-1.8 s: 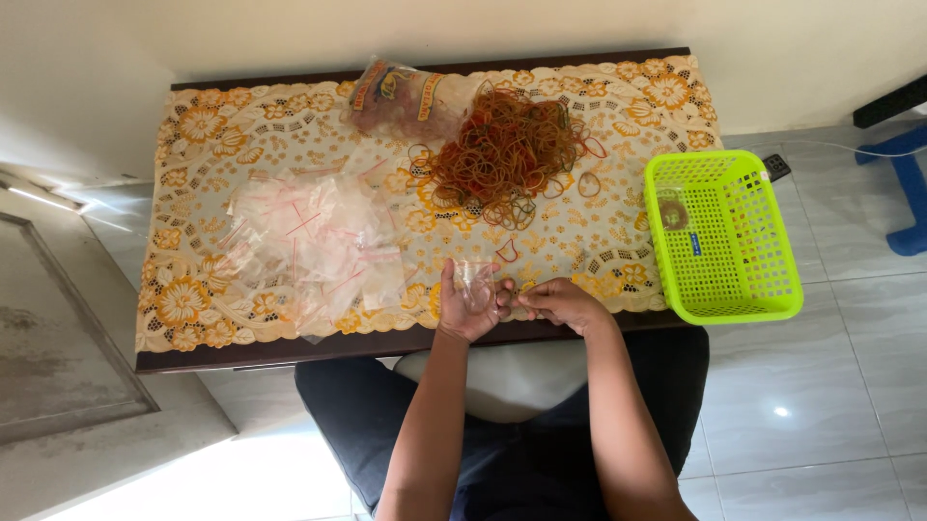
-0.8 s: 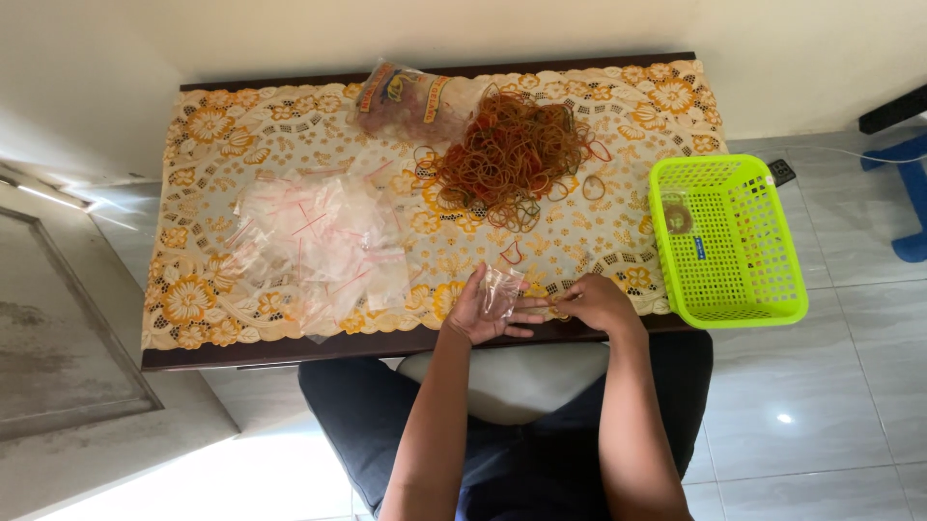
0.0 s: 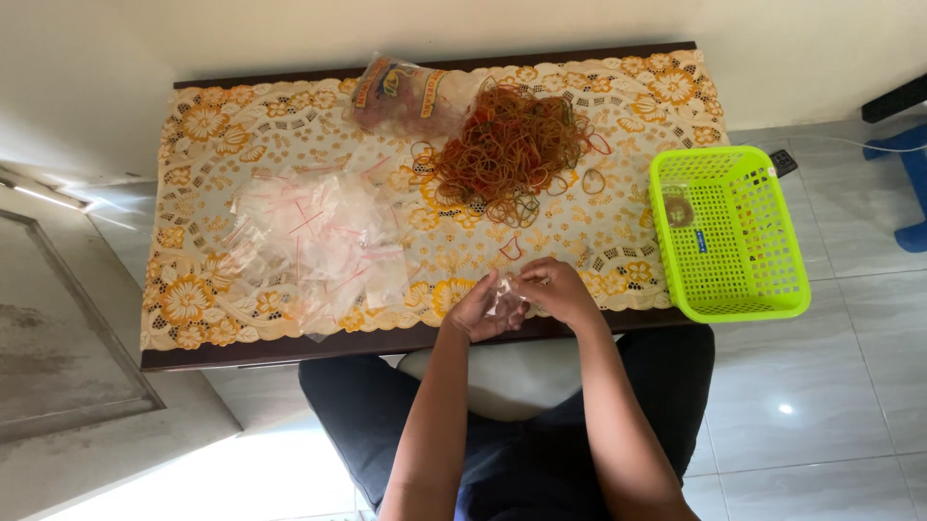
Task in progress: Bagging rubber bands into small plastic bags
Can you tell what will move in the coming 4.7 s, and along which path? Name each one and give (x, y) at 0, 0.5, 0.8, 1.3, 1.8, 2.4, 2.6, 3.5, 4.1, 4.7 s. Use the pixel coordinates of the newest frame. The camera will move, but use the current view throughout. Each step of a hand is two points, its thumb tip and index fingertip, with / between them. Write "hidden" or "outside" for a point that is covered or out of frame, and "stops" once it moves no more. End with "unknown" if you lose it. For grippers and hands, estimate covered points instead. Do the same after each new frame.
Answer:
small clear plastic bag: (503, 300) (500, 304) (497, 307) (499, 307) (495, 303) (492, 299) (493, 305) (513, 281) (518, 282) (521, 279)
left hand: (497, 265)/(528, 288) (507, 271)/(532, 289) (508, 270)/(535, 274) (503, 270)/(529, 286) (499, 270)/(526, 284) (492, 264)/(523, 281) (490, 266)/(517, 283) (515, 274)/(513, 276) (517, 276)/(512, 281) (517, 278)/(510, 285)
right hand: (514, 285)/(516, 280) (501, 307)/(509, 300) (503, 308)/(505, 297) (503, 297)/(503, 293) (486, 316)/(502, 316) (497, 306)/(503, 298) (493, 311)/(499, 304) (520, 272)/(527, 265) (525, 267)/(531, 263) (532, 258)/(534, 257)

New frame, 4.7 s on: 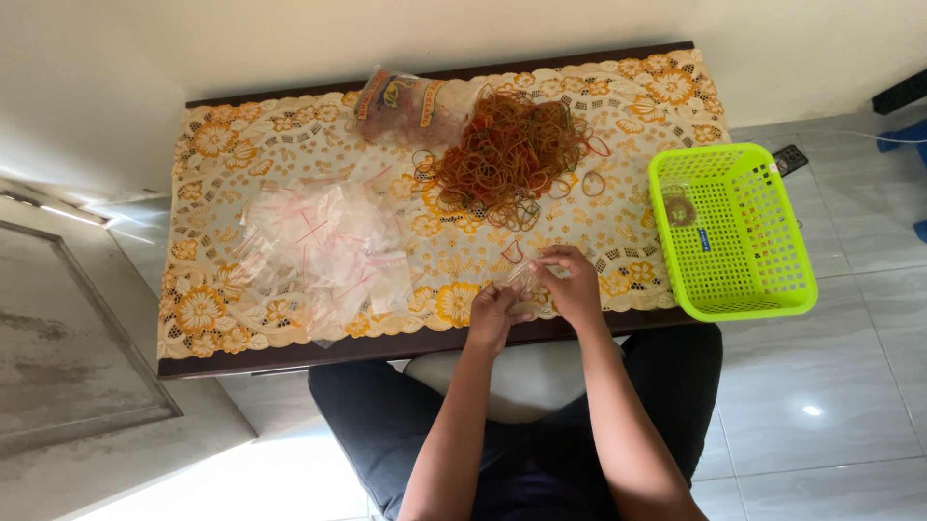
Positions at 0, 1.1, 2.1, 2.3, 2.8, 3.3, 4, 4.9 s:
small clear plastic bag: (523, 284) (526, 285) (508, 315) (507, 309) (495, 307) (495, 299) (495, 300) (484, 302)
tan rubber band: hidden hidden hidden hidden hidden hidden (583, 153) (530, 283)
left hand: (519, 282)/(513, 289) (486, 276)/(511, 283) (494, 279)/(532, 299) (494, 278)/(531, 293) (469, 285)/(518, 282) (469, 278)/(518, 275) (469, 275)/(521, 275) (454, 282)/(503, 278)
right hand: (533, 263)/(535, 262) (537, 266)/(536, 260) (515, 292)/(515, 294) (513, 290)/(512, 285) (569, 157)/(571, 152) (558, 140)/(565, 139) (576, 144)/(579, 140) (542, 278)/(538, 273)

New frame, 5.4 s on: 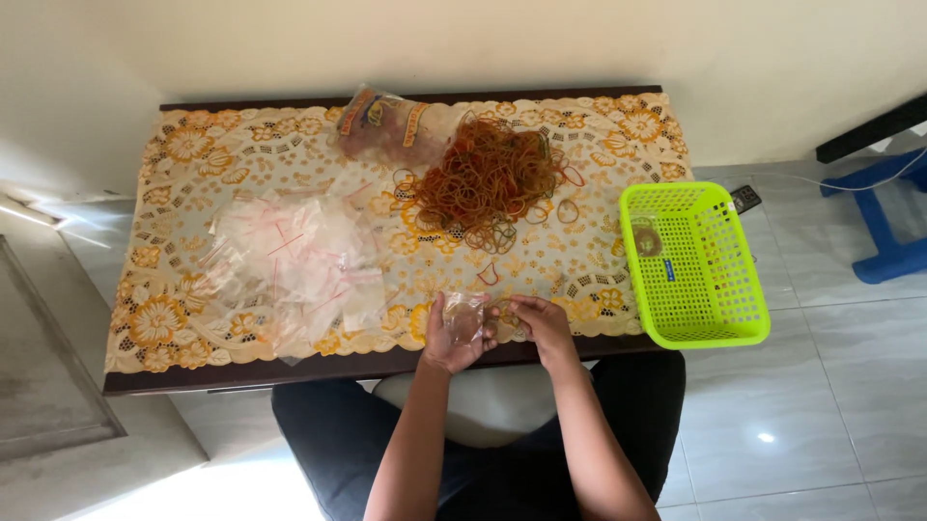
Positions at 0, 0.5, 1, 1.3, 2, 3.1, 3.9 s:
tan rubber band: (500, 308) (498, 316) (514, 310) (512, 309) (494, 327) (496, 332) (555, 298)
left hand: (437, 292)/(489, 296) (455, 295)/(506, 314) (451, 295)/(498, 311) (443, 296)/(490, 308) (427, 294)/(474, 302) (429, 295)/(477, 302) (442, 296)/(486, 306)
right hand: (512, 306)/(512, 299) (507, 304)/(507, 298) (524, 299)/(526, 293) (525, 300)/(523, 292) (495, 327)/(496, 328) (503, 331)/(500, 338) (549, 292)/(551, 288)

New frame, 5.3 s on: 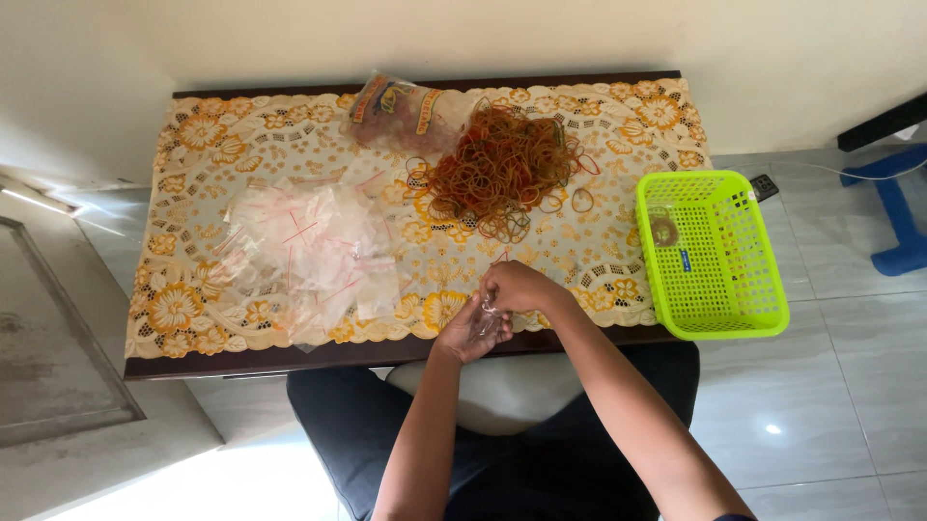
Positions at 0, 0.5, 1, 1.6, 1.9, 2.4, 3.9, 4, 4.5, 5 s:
small clear plastic bag: (485, 316) (486, 318) (487, 313) (488, 320) (486, 314) (487, 317) (505, 301) (503, 303) (488, 323) (488, 323)
left hand: (478, 290)/(506, 303) (476, 287)/(505, 302) (471, 286)/(509, 297) (475, 284)/(502, 301) (473, 282)/(504, 297) (473, 283)/(495, 304) (502, 287)/(501, 295) (491, 286)/(503, 296) (479, 287)/(498, 305) (473, 293)/(508, 308)
right hand: (493, 315)/(493, 312) (480, 292)/(480, 308) (493, 277)/(488, 296) (474, 284)/(480, 297) (486, 281)/(486, 291) (478, 297)/(477, 304) (521, 280)/(518, 281) (521, 281)/(519, 283) (500, 303)/(502, 309) (503, 302)/(501, 310)

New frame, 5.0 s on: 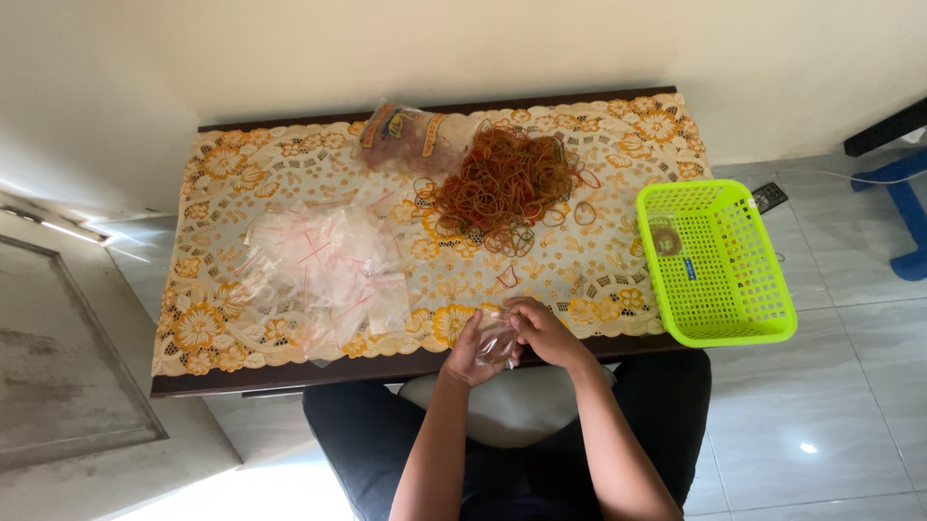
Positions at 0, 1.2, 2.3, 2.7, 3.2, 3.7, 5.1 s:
small clear plastic bag: (497, 337) (483, 277) (480, 279) (480, 291) (491, 317) (477, 312) (478, 314)
tan rubber band: hidden (563, 194) (554, 211) (523, 279) (526, 297) (516, 296) (517, 308)
left hand: (481, 308)/(517, 323) (460, 260)/(501, 255) (455, 262)/(498, 254) (454, 272)/(503, 270) (470, 293)/(516, 299) (447, 290)/(493, 287) (454, 291)/(499, 290)
right hand: (511, 316)/(509, 324) (561, 201)/(561, 188) (562, 207)/(560, 206) (530, 271)/(531, 270) (530, 291)/(532, 286) (529, 299)/(524, 288) (531, 305)/(531, 302)

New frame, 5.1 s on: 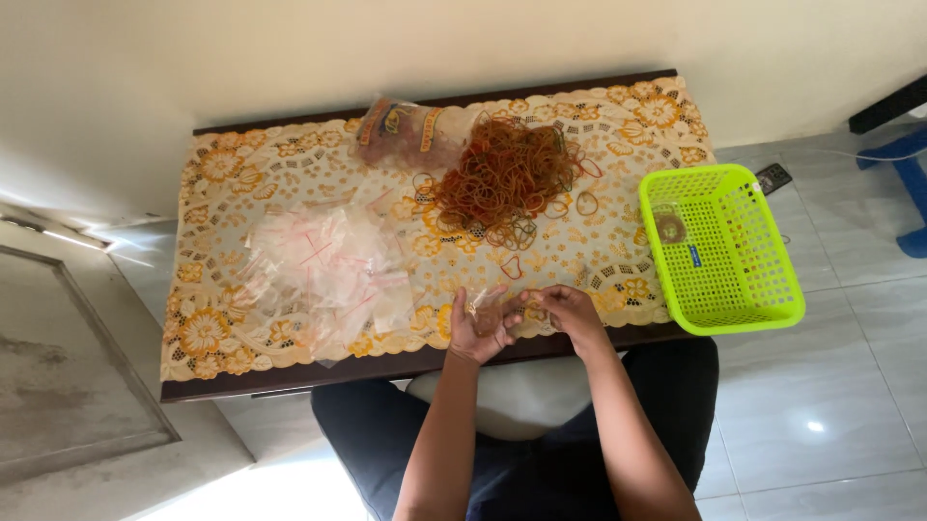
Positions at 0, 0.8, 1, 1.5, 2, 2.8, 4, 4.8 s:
small clear plastic bag: (485, 310) (495, 320) (495, 318) (487, 312) (488, 310) (501, 320) (497, 329) (519, 323)
tan rubber band: (524, 302) (537, 305) (535, 304) (522, 321) (520, 325) (505, 282) hidden hidden
left hand: (460, 288)/(505, 285) (475, 293)/(518, 301) (474, 292)/(518, 300) (459, 288)/(506, 290) (458, 287)/(506, 291) (486, 301)/(526, 302) (489, 292)/(517, 303) (516, 307)/(523, 302)
right hand: (538, 298)/(537, 296) (547, 292)/(545, 294) (544, 295)/(542, 295) (527, 320)/(527, 330) (527, 325)/(524, 329) (508, 285)/(507, 283) (490, 320)/(499, 317) (520, 313)/(520, 324)

